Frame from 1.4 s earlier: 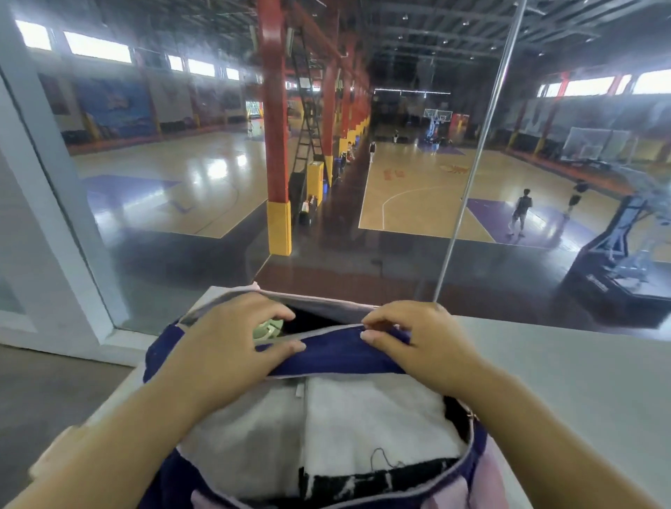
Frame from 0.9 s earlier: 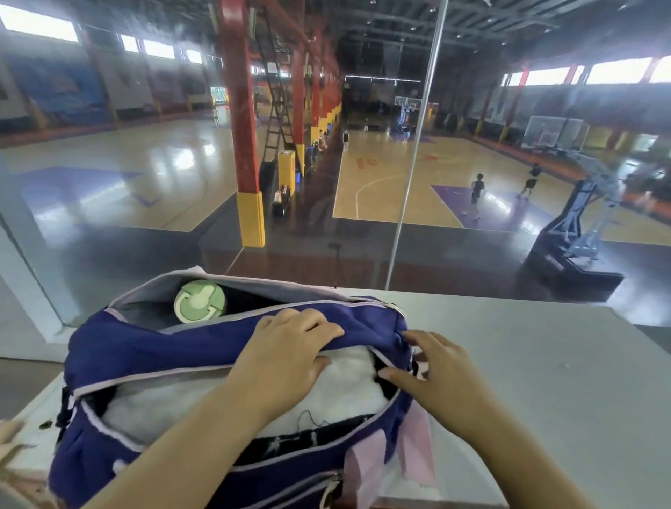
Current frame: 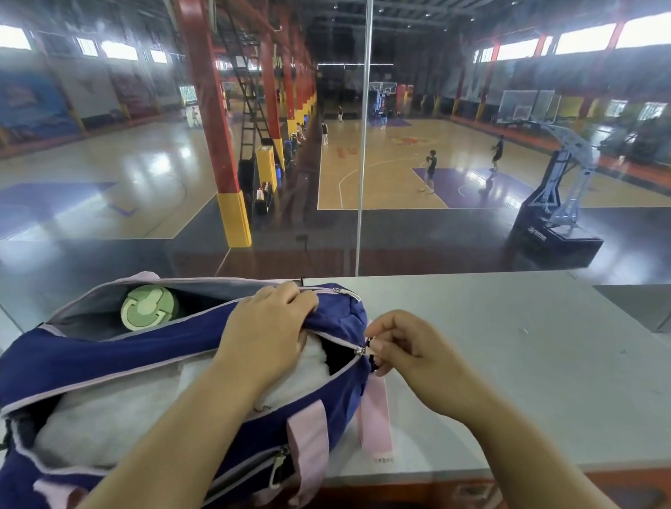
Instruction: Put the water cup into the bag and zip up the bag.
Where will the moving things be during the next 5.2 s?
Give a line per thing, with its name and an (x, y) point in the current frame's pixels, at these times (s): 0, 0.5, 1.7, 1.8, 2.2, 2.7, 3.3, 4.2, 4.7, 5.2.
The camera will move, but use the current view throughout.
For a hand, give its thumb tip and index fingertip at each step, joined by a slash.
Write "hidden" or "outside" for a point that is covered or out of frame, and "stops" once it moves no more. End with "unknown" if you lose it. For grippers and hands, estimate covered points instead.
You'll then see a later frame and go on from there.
navy duffel bag with pink straps: (183, 394) (193, 391) (189, 389) (189, 384) (188, 386) (187, 395) (189, 397) (200, 387) (206, 372) (193, 375)
left hand: (299, 331)/(311, 313) (337, 355)/(344, 342) (284, 359)/(284, 365) (233, 363)/(233, 366) (196, 373)/(203, 376) (40, 427)/(46, 435) outside (349, 292)/(347, 282) (339, 269)/(334, 279) (251, 267)/(248, 279)
right hand: (377, 342)/(367, 341) (373, 344)/(371, 343) (367, 356)/(356, 353) (372, 354)/(362, 352) (261, 381)/(257, 356) (248, 387)/(244, 391) (248, 399)/(240, 398) (365, 314)/(372, 305) (352, 297)/(343, 275) (355, 296)/(345, 293)

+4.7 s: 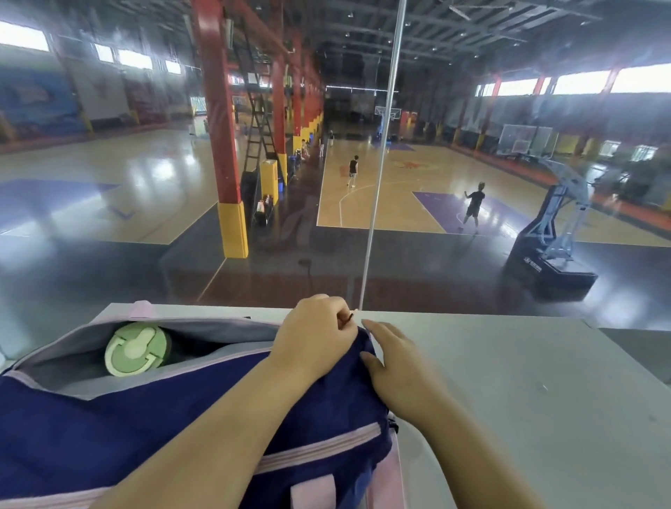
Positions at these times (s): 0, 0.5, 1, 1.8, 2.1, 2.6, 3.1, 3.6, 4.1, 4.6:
navy duffel bag with pink straps: (194, 430) (179, 435) (175, 446) (189, 455) (167, 470) (208, 430) (225, 408) (224, 409) (229, 415) (226, 426)
left hand: (353, 314)/(346, 325) (256, 308)/(252, 323) (166, 322)/(165, 338) outside (112, 477)/(75, 431) (221, 452)/(207, 394) (307, 494)/(292, 460) (264, 470)/(267, 469) outside (178, 452)/(157, 445)
right hand: (365, 346)/(355, 319) (368, 344)/(356, 339) (236, 348)/(239, 321) (245, 370)/(246, 349) (244, 478)/(250, 424) (320, 455)/(308, 400) (320, 457)/(315, 388) (316, 451)/(315, 390) (322, 446)/(317, 392) (339, 462)/(320, 420)

